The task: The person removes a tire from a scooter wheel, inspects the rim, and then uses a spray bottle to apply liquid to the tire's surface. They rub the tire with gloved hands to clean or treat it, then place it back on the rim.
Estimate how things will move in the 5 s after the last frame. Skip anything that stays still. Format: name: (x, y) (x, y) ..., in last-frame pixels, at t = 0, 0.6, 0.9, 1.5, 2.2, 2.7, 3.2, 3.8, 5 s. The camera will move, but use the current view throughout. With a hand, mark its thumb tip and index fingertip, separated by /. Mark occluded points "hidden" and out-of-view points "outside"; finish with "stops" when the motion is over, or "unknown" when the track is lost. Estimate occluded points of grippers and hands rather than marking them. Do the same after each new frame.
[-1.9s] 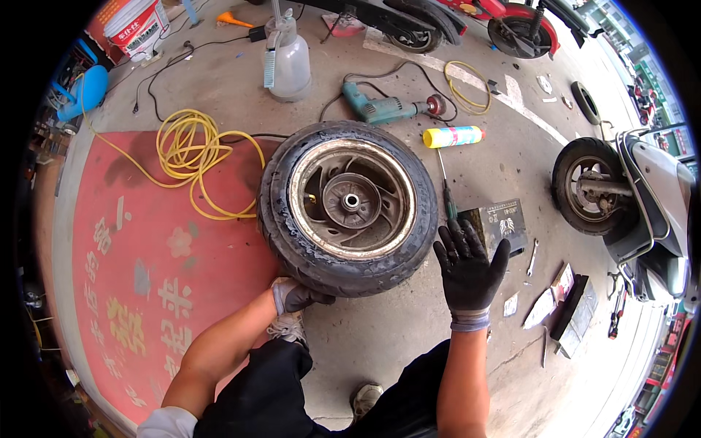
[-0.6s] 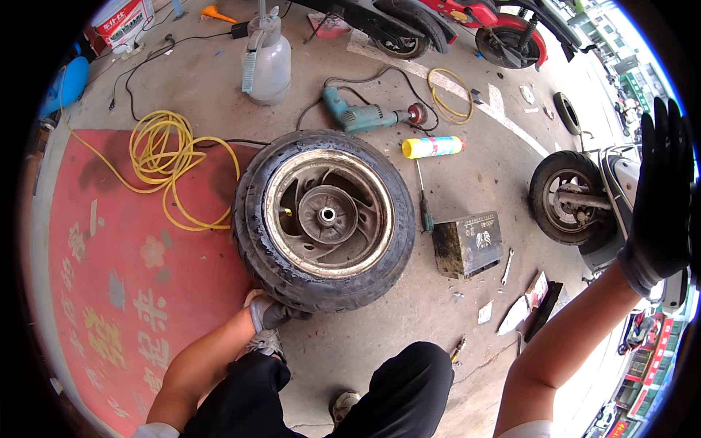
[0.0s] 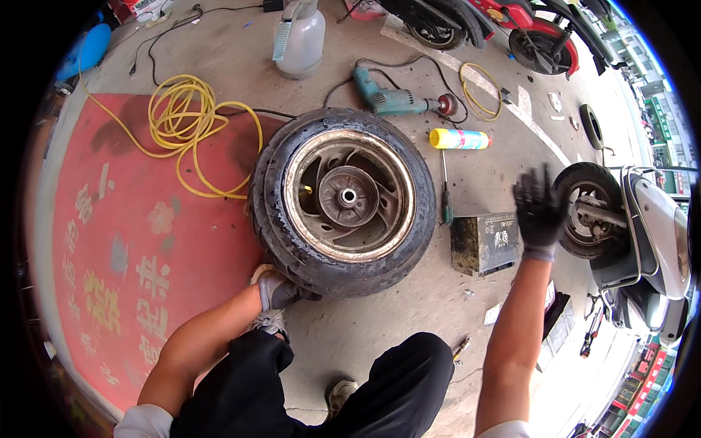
scooter wheel with black tire: (344, 201) (349, 202) (356, 178) (360, 122) (369, 186) (340, 232) (366, 248) (220, 266) (323, 266)
yellow air hose: (186, 118) (186, 118) (186, 118) (186, 118) (186, 118) (186, 118) (186, 118) (180, 149) (191, 114)
left hand: (317, 295)/(327, 284) (311, 293)/(325, 286) (308, 266)/(328, 233) (378, 159)/(366, 123) (356, 230)/(372, 190) (348, 305)/(364, 283) (348, 277)/(358, 265) (417, 257)/(410, 207) (383, 210)/(398, 225)
right hand: (565, 188)/(543, 169) (474, 224)/(488, 212) (497, 249)/(507, 236) (494, 201)/(462, 195) (445, 208)/(468, 174) (344, 298)/(379, 234) (362, 260)/(388, 211) (367, 215)/(373, 162) (557, 205)/(530, 190)

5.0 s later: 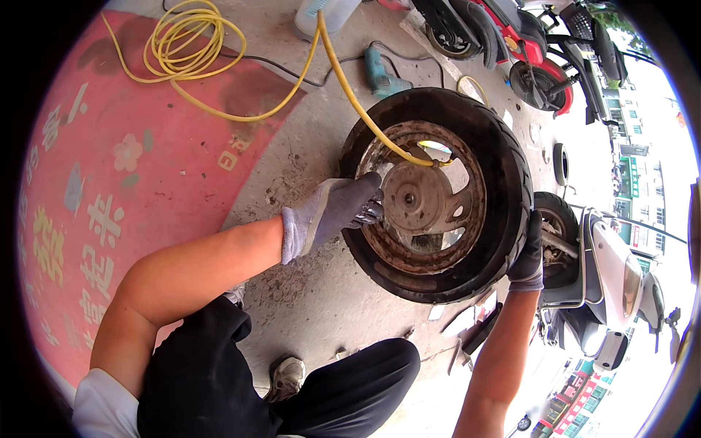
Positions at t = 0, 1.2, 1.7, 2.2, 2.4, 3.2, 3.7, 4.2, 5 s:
scooter wheel with black tire: (434, 197) (432, 191) (434, 179) (440, 208) (423, 211) (411, 220) stops
left hand: (378, 182)/(386, 202) (392, 239)/(393, 233) (327, 123)/(342, 132) (297, 145)/(303, 142) (289, 147)/(293, 146) (142, 230)/(146, 227) unknown
right hand: (535, 218)/(512, 199) (518, 205)/(530, 178) (522, 201)/(538, 175) (524, 239)/(514, 227) (504, 239)/(490, 227) (514, 225)/(495, 221) (444, 338)/(436, 344) unknown

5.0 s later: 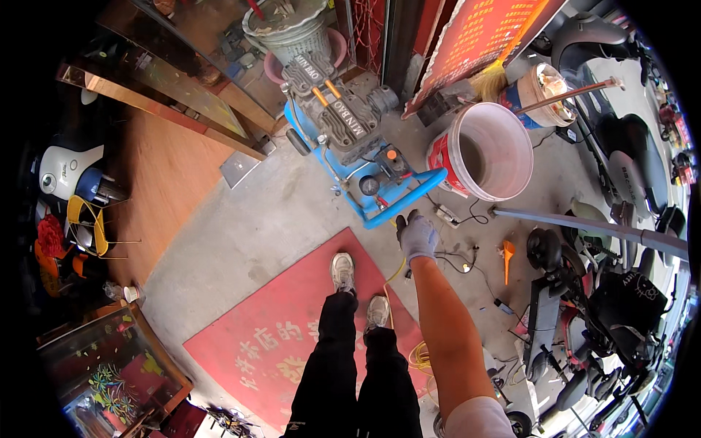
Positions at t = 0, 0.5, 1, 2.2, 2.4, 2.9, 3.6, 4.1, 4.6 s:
left hand: (235, 415)/(239, 416) (224, 426)/(232, 429) (224, 404)/(226, 408) (226, 295)/(225, 297) (224, 307)/(221, 309) (441, 281)/(428, 284) outside outside outside
right hand: (400, 219)/(410, 223) (392, 218)/(397, 221) (396, 217)/(396, 215) (444, 402)/(424, 400) (445, 426)/(429, 418) outside outside/(293, 437) outside outside

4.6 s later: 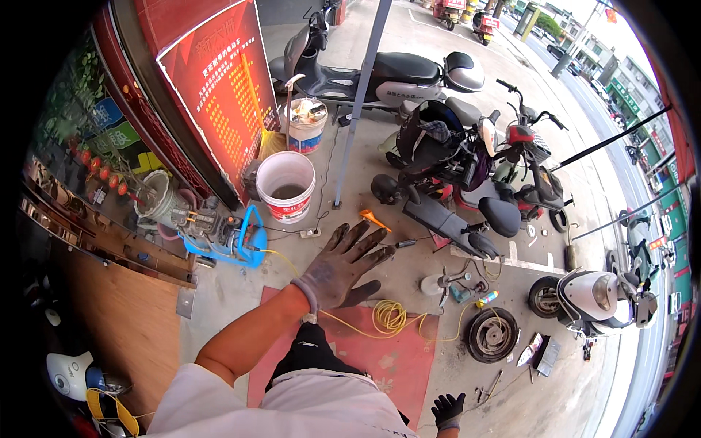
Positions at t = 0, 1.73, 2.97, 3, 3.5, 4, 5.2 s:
left hand: (375, 282)/(389, 245) (244, 150)/(262, 150) (539, 342)/(531, 360) (547, 349)/(537, 366) (572, 395)/(559, 409) (591, 406)/(578, 419) (585, 387)/(583, 387)
right hand: (464, 393)/(448, 394) (271, 142)/(259, 158) (536, 370)/(527, 347) (542, 376)/(534, 353) (565, 411)/(558, 394) (576, 433)/(576, 416) outside

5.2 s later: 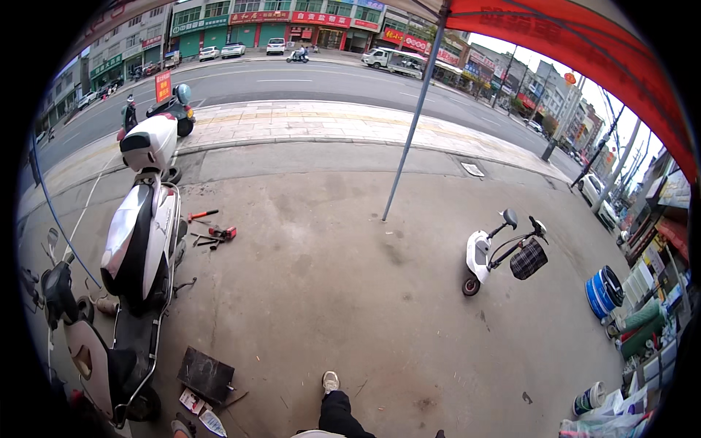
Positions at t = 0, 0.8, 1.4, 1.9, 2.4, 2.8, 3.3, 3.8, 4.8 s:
left hand: (214, 376)/(216, 376) (190, 345)/(192, 345) (183, 252)/(185, 256) (186, 227)/(192, 238) (157, 187)/(152, 190) (133, 132)/(133, 134) (164, 184)/(161, 186) (147, 166)/(146, 164) (175, 192)/(171, 193)
right hand: (442, 427)/outside (326, 236)/(331, 244) (296, 202)/(299, 208) (263, 162)/(265, 165) (236, 164)/(237, 165) (152, 121)/(147, 122) (162, 177)/(161, 179) (149, 164)/(147, 168) (163, 186)/(162, 188)

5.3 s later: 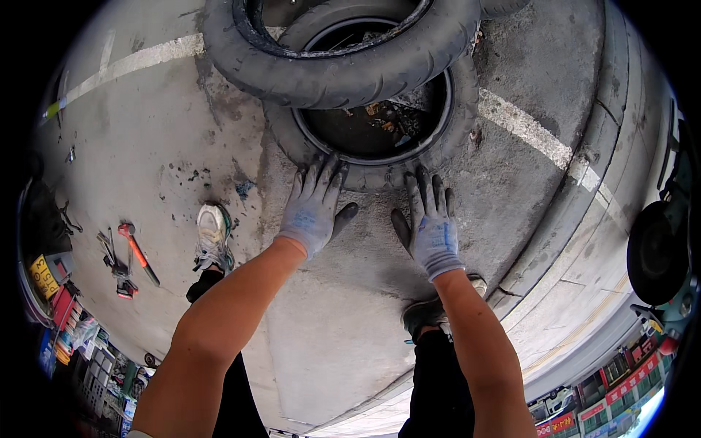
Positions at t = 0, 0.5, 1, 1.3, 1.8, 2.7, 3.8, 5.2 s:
left hand: (347, 213)/(336, 176) (263, 136)/(295, 135) (274, 212)/(348, 210) (270, 234)/(330, 215) (213, 100)/(225, 107) (247, 88)/(248, 121) (244, 143)/(257, 144) unknown
right hand: (398, 210)/(414, 173) (469, 103)/(450, 107) (441, 266)/(393, 245) (302, 290)/(311, 242) (476, 38)/(478, 50) (403, 64)/(413, 67) (494, 125)/(481, 129) unknown

